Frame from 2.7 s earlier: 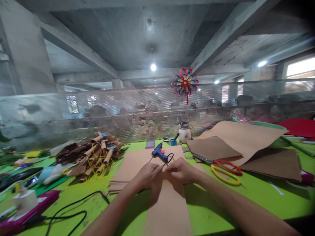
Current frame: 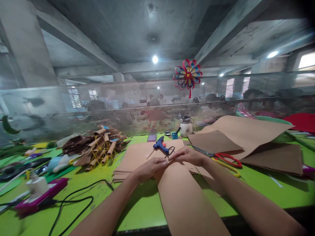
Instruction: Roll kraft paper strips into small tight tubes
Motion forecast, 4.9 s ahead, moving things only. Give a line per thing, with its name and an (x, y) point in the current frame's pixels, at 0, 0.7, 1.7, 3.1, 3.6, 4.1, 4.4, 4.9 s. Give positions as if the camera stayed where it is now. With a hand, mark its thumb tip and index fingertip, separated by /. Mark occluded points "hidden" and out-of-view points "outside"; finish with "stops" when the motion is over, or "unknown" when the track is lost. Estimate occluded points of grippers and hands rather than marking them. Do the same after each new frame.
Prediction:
long kraft paper strip: (186, 197) (182, 198) (177, 201) (185, 205) (184, 204) (182, 204) (180, 206) (176, 206)
left hand: (169, 163)/(173, 168) (171, 166)/(168, 172) (169, 166)/(164, 172) (169, 169)/(164, 173) (169, 165)/(164, 171) (168, 165)/(163, 171) (169, 167)/(164, 172) (168, 164)/(166, 171)
right hand: (177, 161)/(169, 160) (173, 161)/(175, 167) (173, 163)/(175, 167) (176, 162)/(182, 166) (176, 160)/(182, 164) (174, 164)/(177, 167) (174, 165)/(181, 168) (173, 164)/(180, 169)

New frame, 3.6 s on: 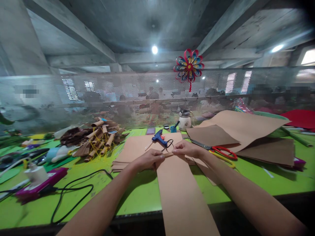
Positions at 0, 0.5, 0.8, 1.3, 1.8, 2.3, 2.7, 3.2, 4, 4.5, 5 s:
long kraft paper strip: (181, 192) (178, 192) (176, 193) (173, 194) (173, 194) (172, 193) (173, 192) (173, 189) (174, 190) (175, 189) (178, 191)
left hand: (166, 156)/(161, 162) (166, 156)/(161, 162) (167, 158)/(162, 163) (166, 156)/(164, 162) (167, 156)/(166, 160) (167, 155)/(163, 161) (165, 157)/(163, 151) (164, 153)/(162, 150) (166, 154)/(164, 157) (165, 155)/(163, 159) (165, 153)/(161, 160)
right hand: (174, 152)/(179, 155) (172, 155)/(175, 158) (172, 156)/(178, 160) (171, 156)/(177, 160) (169, 158)/(173, 162) (170, 156)/(173, 161) (172, 155)/(174, 160) stops

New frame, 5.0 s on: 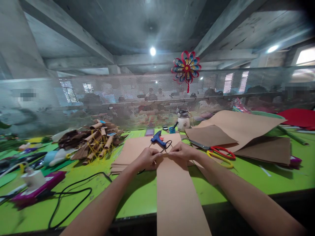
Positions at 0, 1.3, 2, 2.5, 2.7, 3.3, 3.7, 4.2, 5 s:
long kraft paper strip: (177, 192) (178, 196) (185, 196) (181, 190) (176, 190) (171, 197) stops
left hand: (164, 155)/(160, 162) (163, 155)/(160, 160) (166, 156)/(162, 161) (164, 155)/(160, 164) (167, 160)/(166, 167) (167, 156)/(167, 157) (163, 154)/(161, 155) (164, 153)/(162, 161) (167, 157)/(158, 163)
right hand: (170, 155)/(174, 160) (172, 151)/(174, 155) (173, 147)/(179, 152) (175, 159)/(165, 149) (174, 159)/(171, 159) (169, 158)/(173, 162) (170, 155)/(167, 156) (169, 157)/(161, 157) (169, 155)/(179, 160)

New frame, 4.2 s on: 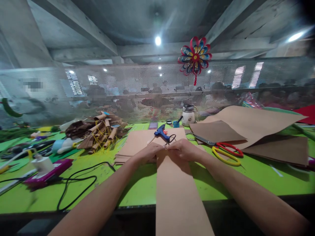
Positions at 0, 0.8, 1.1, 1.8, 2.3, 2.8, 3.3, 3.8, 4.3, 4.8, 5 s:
long kraft paper strip: (178, 189) (175, 190) (175, 190) (182, 192) (185, 192) (186, 189) (185, 185) (180, 185) (178, 187) (183, 188) (186, 187)
left hand: (167, 147)/(165, 155) (170, 150)/(161, 156) (170, 151)/(163, 157) (171, 156)/(166, 162) (171, 155)/(167, 160) (172, 153)/(170, 157) (171, 152)/(167, 158) (170, 151)/(165, 157) (171, 152)/(165, 158) (166, 146)/(165, 154) (167, 146)/(162, 154)
right hand: (172, 151)/(164, 150) (173, 149)/(183, 154) (173, 152)/(178, 156) (173, 157)/(172, 158) (175, 155)/(174, 156) (176, 152)/(177, 153) (175, 150)/(175, 151) (176, 148)/(177, 150) (173, 150)/(177, 155) (177, 145)/(180, 151) (177, 145)/(180, 150)

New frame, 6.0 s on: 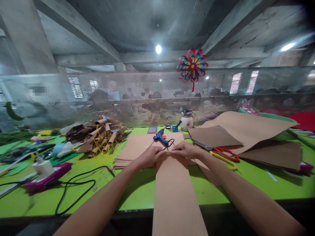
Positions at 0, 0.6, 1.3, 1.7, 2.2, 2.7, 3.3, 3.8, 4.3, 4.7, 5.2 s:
long kraft paper strip: (176, 191) (170, 190) (167, 189) (167, 190) (162, 196) (164, 197) (169, 198) (170, 199) (169, 194) (160, 192) (175, 192)
left hand: (166, 153)/(162, 159) (164, 152)/(162, 158) (167, 155)/(164, 159) (168, 156)/(162, 163) (165, 156)/(161, 161) (165, 155)/(161, 160) (163, 155)/(159, 159) (164, 154)/(159, 160) (161, 152)/(158, 157) (167, 162)/(169, 166) (163, 147)/(168, 153)
right hand: (172, 154)/(174, 159) (170, 154)/(174, 159) (167, 155)/(170, 160) (168, 157)/(170, 161) (169, 158)/(173, 162) (168, 157)/(174, 161) (173, 155)/(179, 158) (169, 154)/(178, 157) (175, 150)/(169, 144) (173, 157)/(169, 156) (171, 156)/(171, 160)

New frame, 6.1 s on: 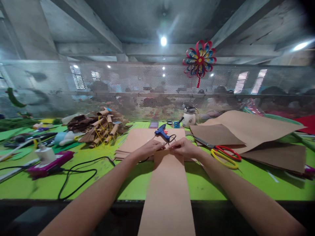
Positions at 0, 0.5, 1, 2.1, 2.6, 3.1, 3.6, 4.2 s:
long kraft paper strip: (168, 189) (179, 190) (176, 190) (176, 194) (180, 192) (181, 191) (183, 189) (184, 184)
left hand: (167, 145)/(164, 154) (167, 151)/(168, 155) (170, 151)/(165, 156) (169, 157)/(167, 160) (169, 154)/(169, 157) (170, 154)/(169, 157) (169, 148)/(163, 156) (169, 146)/(167, 152)
right hand: (171, 151)/(167, 150) (173, 150)/(165, 150) (173, 145)/(177, 153) (172, 156)/(173, 158) (172, 151)/(179, 156) (171, 152)/(177, 155) (173, 148)/(176, 152) (175, 145)/(173, 147)

